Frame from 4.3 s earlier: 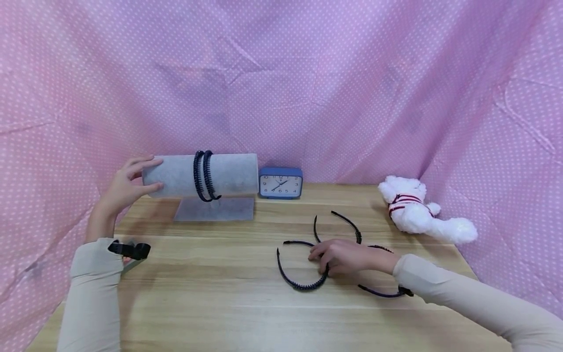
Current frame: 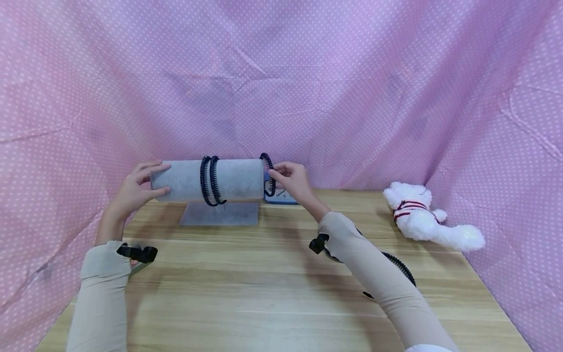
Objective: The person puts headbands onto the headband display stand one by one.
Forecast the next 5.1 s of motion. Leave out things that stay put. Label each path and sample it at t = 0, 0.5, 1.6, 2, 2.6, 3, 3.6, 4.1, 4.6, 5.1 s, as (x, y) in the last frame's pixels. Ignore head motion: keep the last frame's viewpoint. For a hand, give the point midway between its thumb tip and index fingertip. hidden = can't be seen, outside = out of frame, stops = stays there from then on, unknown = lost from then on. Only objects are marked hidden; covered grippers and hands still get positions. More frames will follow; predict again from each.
black toothed headband: (268, 174) (264, 176) (261, 177) (261, 178) (264, 178) (262, 178) (260, 178) (259, 178) (253, 179) (246, 178)
right hand: (267, 172) (260, 176) (256, 174) (257, 172) (257, 172) (256, 171) (254, 172) (252, 173) (247, 173) (239, 174)

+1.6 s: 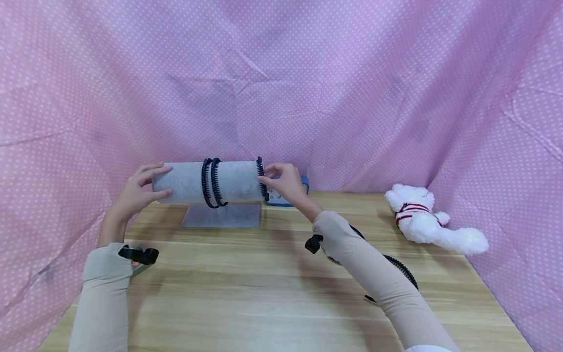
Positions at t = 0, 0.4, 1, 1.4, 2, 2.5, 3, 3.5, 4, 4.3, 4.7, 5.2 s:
black toothed headband: (262, 179) (262, 180) (265, 180) (263, 180) (261, 180) (260, 180) (254, 181) (247, 180) (241, 181) stops
right hand: (257, 176) (258, 174) (259, 174) (257, 173) (255, 174) (253, 175) (248, 175) (240, 176) (234, 176) stops

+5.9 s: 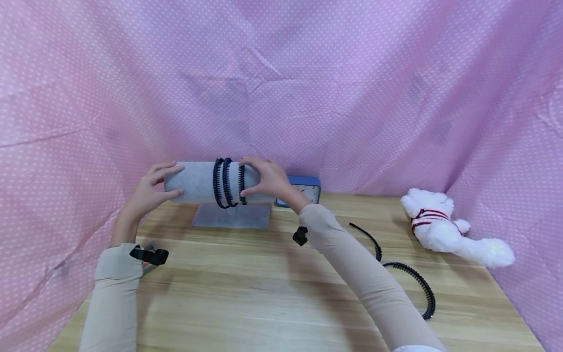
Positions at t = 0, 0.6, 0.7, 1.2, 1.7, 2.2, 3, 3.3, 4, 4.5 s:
right hand: (236, 179) (231, 180) (230, 180) (229, 180) (233, 179) (265, 190) (348, 249) (359, 257) (366, 267) (364, 266)

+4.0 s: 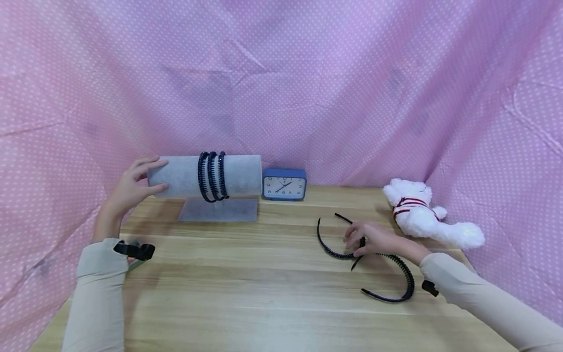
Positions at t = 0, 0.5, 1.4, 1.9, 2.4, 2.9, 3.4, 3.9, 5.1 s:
black toothed headband: (341, 238) (340, 236) (335, 228) (329, 225) (329, 218) (330, 213) (334, 210) (333, 208) (320, 203)
right hand: (350, 255) (348, 254) (344, 248) (335, 244) (331, 231) (330, 220) (332, 213) (333, 207) (322, 201)

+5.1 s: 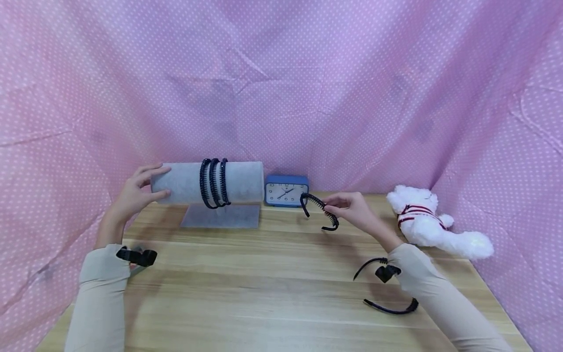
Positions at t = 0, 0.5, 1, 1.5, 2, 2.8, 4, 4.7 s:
black toothed headband: (320, 210) (306, 209) (296, 204) (290, 197) (284, 191) (276, 185) (266, 181) (263, 181)
right hand: (323, 207) (309, 203) (300, 196) (295, 187) (291, 179) (280, 171) (263, 165) (259, 169)

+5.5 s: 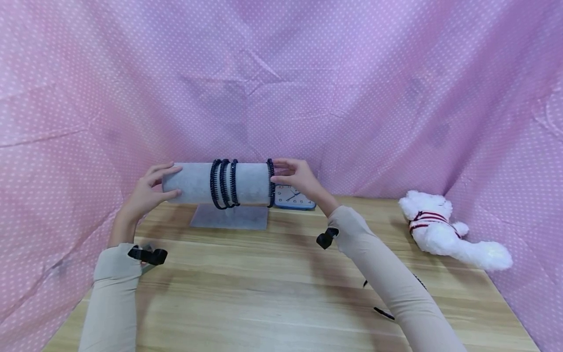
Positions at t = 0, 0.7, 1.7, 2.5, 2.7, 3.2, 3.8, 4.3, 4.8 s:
black toothed headband: (271, 183) (266, 182) (259, 183) (255, 184) (254, 184) (251, 184) (248, 184) stops
right hand: (269, 169) (262, 170) (254, 174) (249, 176) (248, 176) (245, 176) (242, 177) stops

